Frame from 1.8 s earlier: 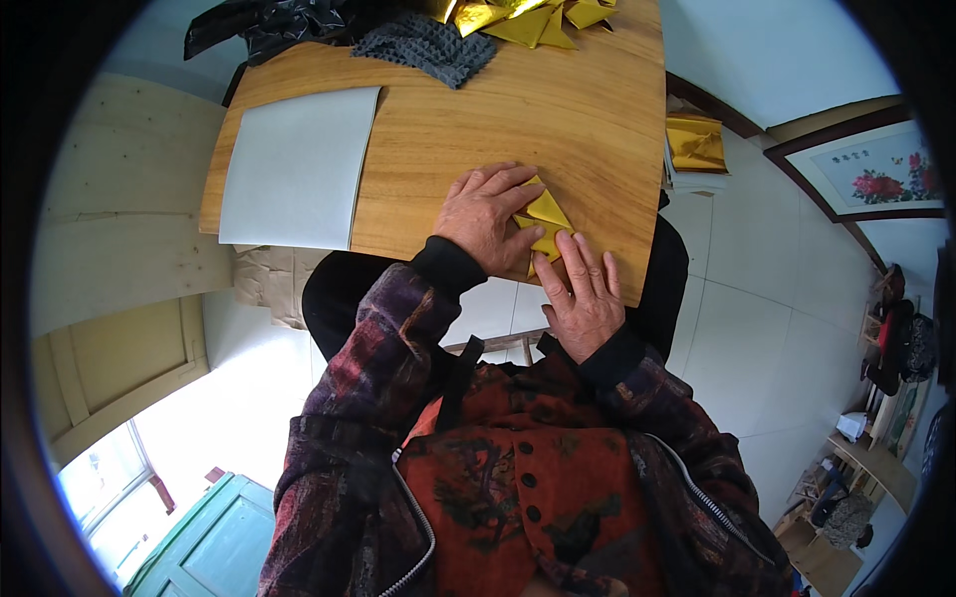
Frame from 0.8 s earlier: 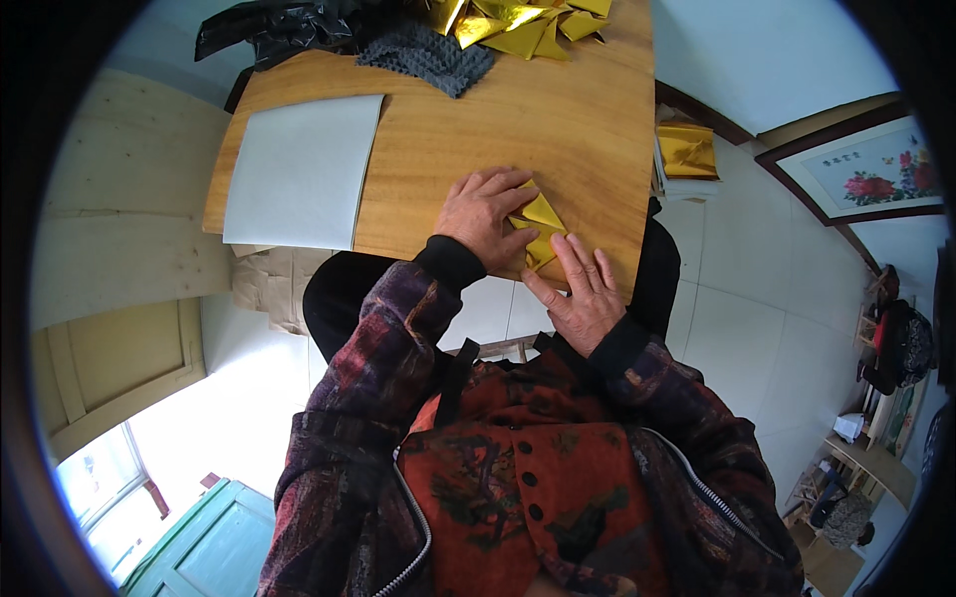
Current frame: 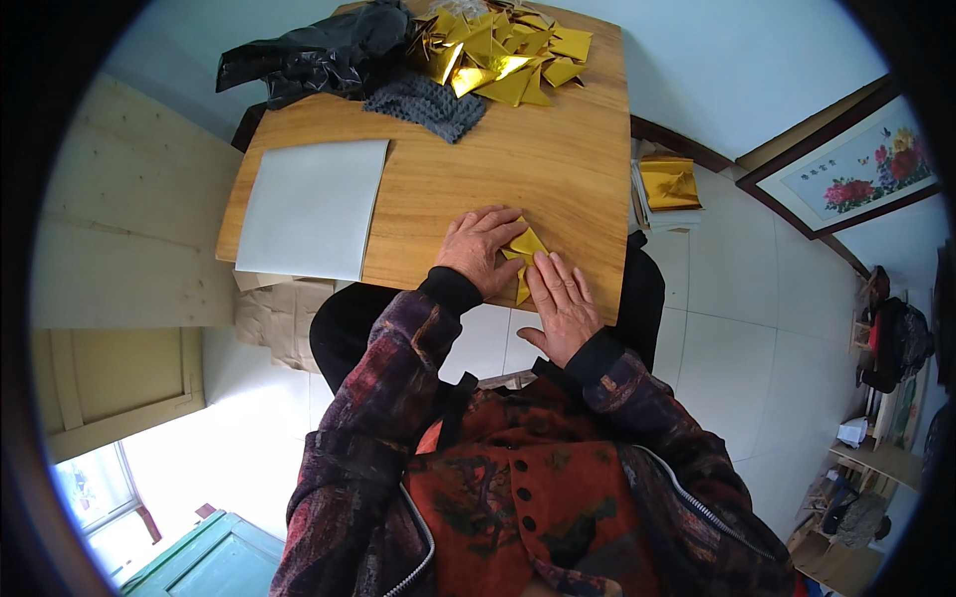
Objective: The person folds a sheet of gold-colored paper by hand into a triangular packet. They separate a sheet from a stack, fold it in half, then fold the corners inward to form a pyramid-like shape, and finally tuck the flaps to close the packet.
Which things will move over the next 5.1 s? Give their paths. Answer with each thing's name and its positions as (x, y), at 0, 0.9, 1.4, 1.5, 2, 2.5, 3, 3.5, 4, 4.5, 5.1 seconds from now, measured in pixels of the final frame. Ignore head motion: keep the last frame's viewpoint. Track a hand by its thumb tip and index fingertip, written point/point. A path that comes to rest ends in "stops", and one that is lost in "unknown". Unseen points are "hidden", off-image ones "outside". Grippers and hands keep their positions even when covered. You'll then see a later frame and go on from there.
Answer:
folded gold paper packet: (524, 255) (525, 254) (526, 252) (527, 253) (525, 253) (525, 255) (519, 252) (522, 249) (519, 249) (513, 272) (497, 343)
left hand: (517, 263)/(522, 226) (524, 314)/(533, 249) (514, 319)/(542, 261) (511, 318)/(544, 266) (504, 322)/(541, 276) (506, 326)/(541, 278) (508, 323)/(538, 283) (481, 383)/(489, 367) (484, 388)/(491, 375) (481, 382)/(487, 369) (464, 342)/(478, 328)
right hand: (523, 334)/(529, 270) (542, 328)/(527, 277) (545, 334)/(520, 292) (547, 338)/(522, 295) (542, 334)/(545, 276) (550, 335)/(550, 279) (532, 328)/(530, 267) (542, 331)/(512, 283) (529, 315)/(532, 243) (525, 300)/(518, 264) (516, 351)/(507, 340)

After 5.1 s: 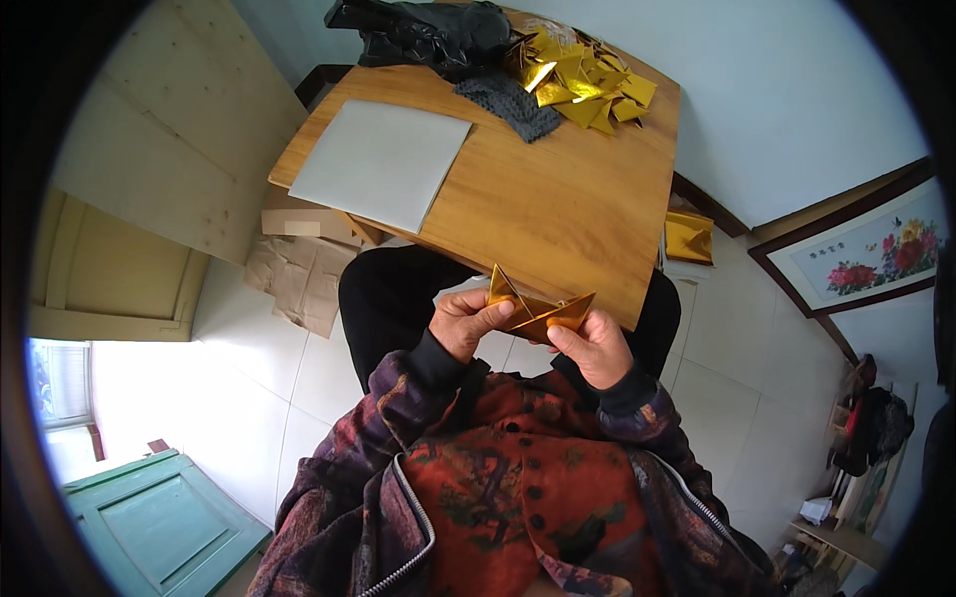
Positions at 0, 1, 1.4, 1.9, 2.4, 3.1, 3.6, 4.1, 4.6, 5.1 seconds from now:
folded gold paper packet: (536, 315) (536, 331) (540, 334) (533, 314) (512, 304) (504, 316) (504, 315) (528, 295) (536, 299) (531, 325)
left hand: (508, 306)/(521, 299) (503, 338)/(523, 320) (485, 323)/(516, 313) (512, 323)/(515, 302) (504, 314)/(509, 303) (481, 305)/(495, 296) (474, 283)/(486, 291) (508, 289)/(519, 287) (520, 309)/(522, 302) (527, 339)/(529, 331)
right hand: (553, 325)/(545, 316) (547, 331)/(555, 321) (549, 336)/(559, 328) (562, 313)/(564, 281) (530, 341)/(538, 351) (530, 341)/(536, 347) (518, 333)/(523, 338) (541, 317)/(543, 321) (571, 304)/(576, 279) (535, 326)/(541, 320)

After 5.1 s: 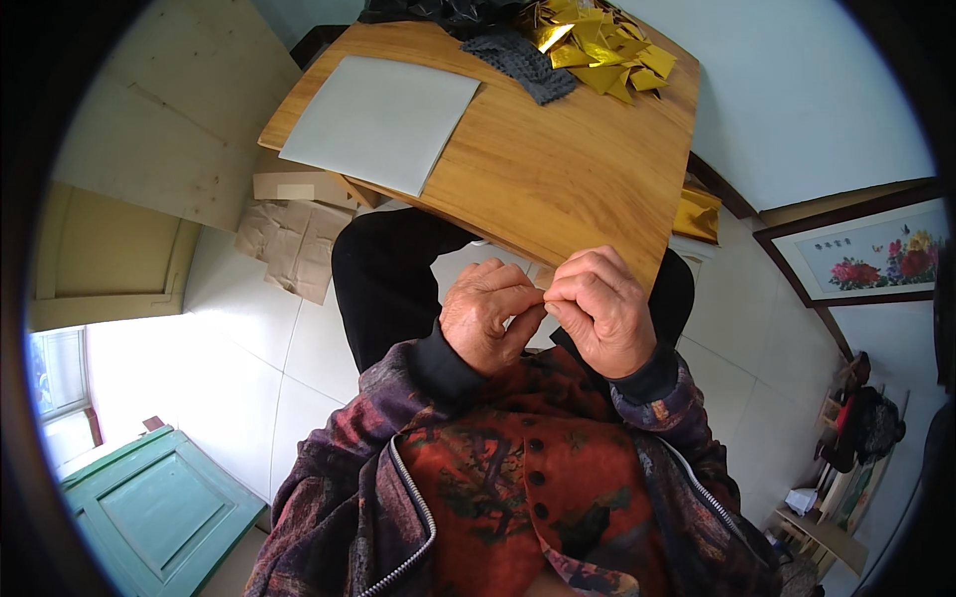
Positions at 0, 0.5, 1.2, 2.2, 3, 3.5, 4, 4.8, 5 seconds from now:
folded gold paper packet: (544, 301) (546, 312) (540, 315) (524, 304) (576, 98) hidden hidden hidden hidden
left hand: (537, 315)/(540, 307) (548, 320)/(543, 315) (528, 310)/(520, 314) (518, 299)/(507, 306) (477, 247)/(481, 236) (386, 227)/(376, 191) (381, 197)/(379, 156) (377, 199)/(374, 165) (377, 200)/(374, 165)
right hand: (548, 302)/(556, 297) (553, 303)/(571, 291) (562, 309)/(581, 305) (531, 290)/(549, 287) (613, 96)/(611, 106) (488, 182)/(491, 173) (421, 200)/(420, 169) (421, 195)/(426, 173) (509, 116)/(517, 98)

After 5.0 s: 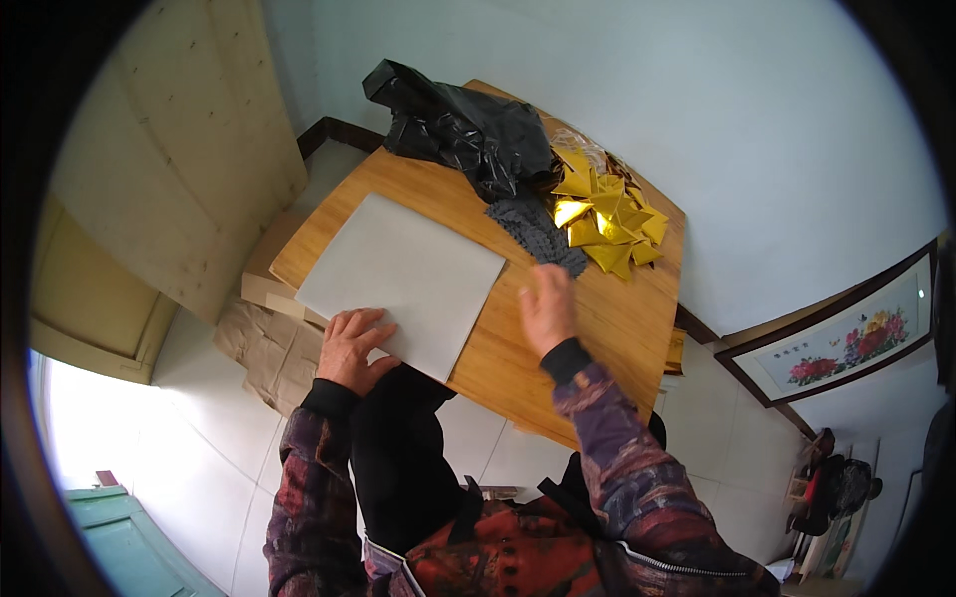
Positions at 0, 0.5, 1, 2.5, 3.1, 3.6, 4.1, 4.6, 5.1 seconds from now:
gold paper sheet with white back: (403, 281) (403, 281) (403, 281) (395, 272) (394, 273) (401, 270) (553, 370) (573, 390) (580, 397)
left hand: (391, 363)/(392, 329) (396, 355)/(395, 327) (398, 353)/(397, 325) (399, 350)/(398, 323) (399, 351)/(398, 324) (394, 349)/(389, 302) (499, 416)/(511, 411) (482, 415)/(499, 406) (491, 396)/(487, 387)
right hand: (522, 292)/(532, 275) (553, 259)/(565, 260) (436, 359)/(441, 354) (440, 343)/(447, 346) (437, 342)/(446, 342) (435, 346)/(448, 344) (589, 442)/(590, 442) (612, 459)/(614, 457) (623, 486)/(619, 450)

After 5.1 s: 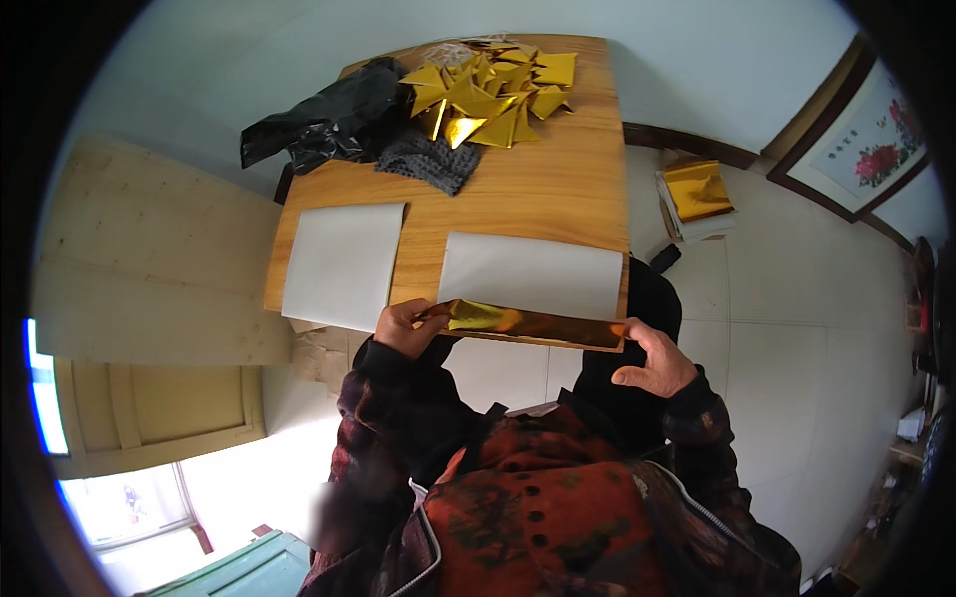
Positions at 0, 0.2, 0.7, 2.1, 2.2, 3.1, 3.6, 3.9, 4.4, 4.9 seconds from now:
left hand: (444, 320)/(442, 314) (446, 320)/(444, 313) (441, 293)/(441, 296) (432, 306)/(418, 278) stops
right hand: (609, 377)/(607, 331) (607, 339)/(623, 338) (615, 310)/(625, 318) (609, 299)/(609, 278) (609, 299)/(610, 276) (609, 297)/(609, 269) (612, 296)/(609, 280) stops

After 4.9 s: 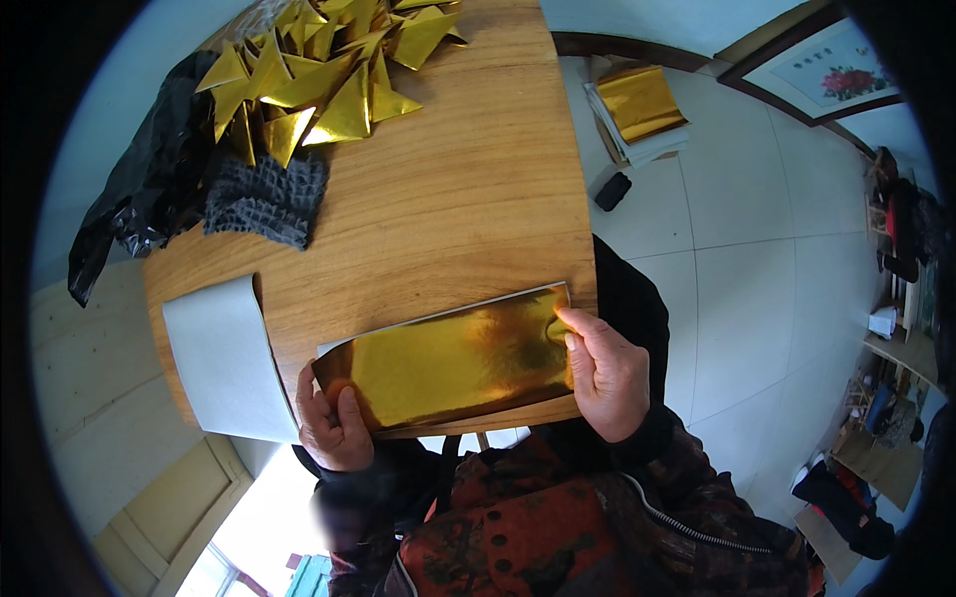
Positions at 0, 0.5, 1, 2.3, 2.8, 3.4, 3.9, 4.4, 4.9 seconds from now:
left hand: (343, 391)/(304, 362) (363, 394)/(326, 366) (366, 390)/(348, 368) (346, 389)/(337, 364) (339, 385)/(330, 361) stops
right hand: (574, 337)/(567, 312) (591, 330)/(581, 305) (596, 329)/(587, 303) (572, 334)/(567, 304) stops

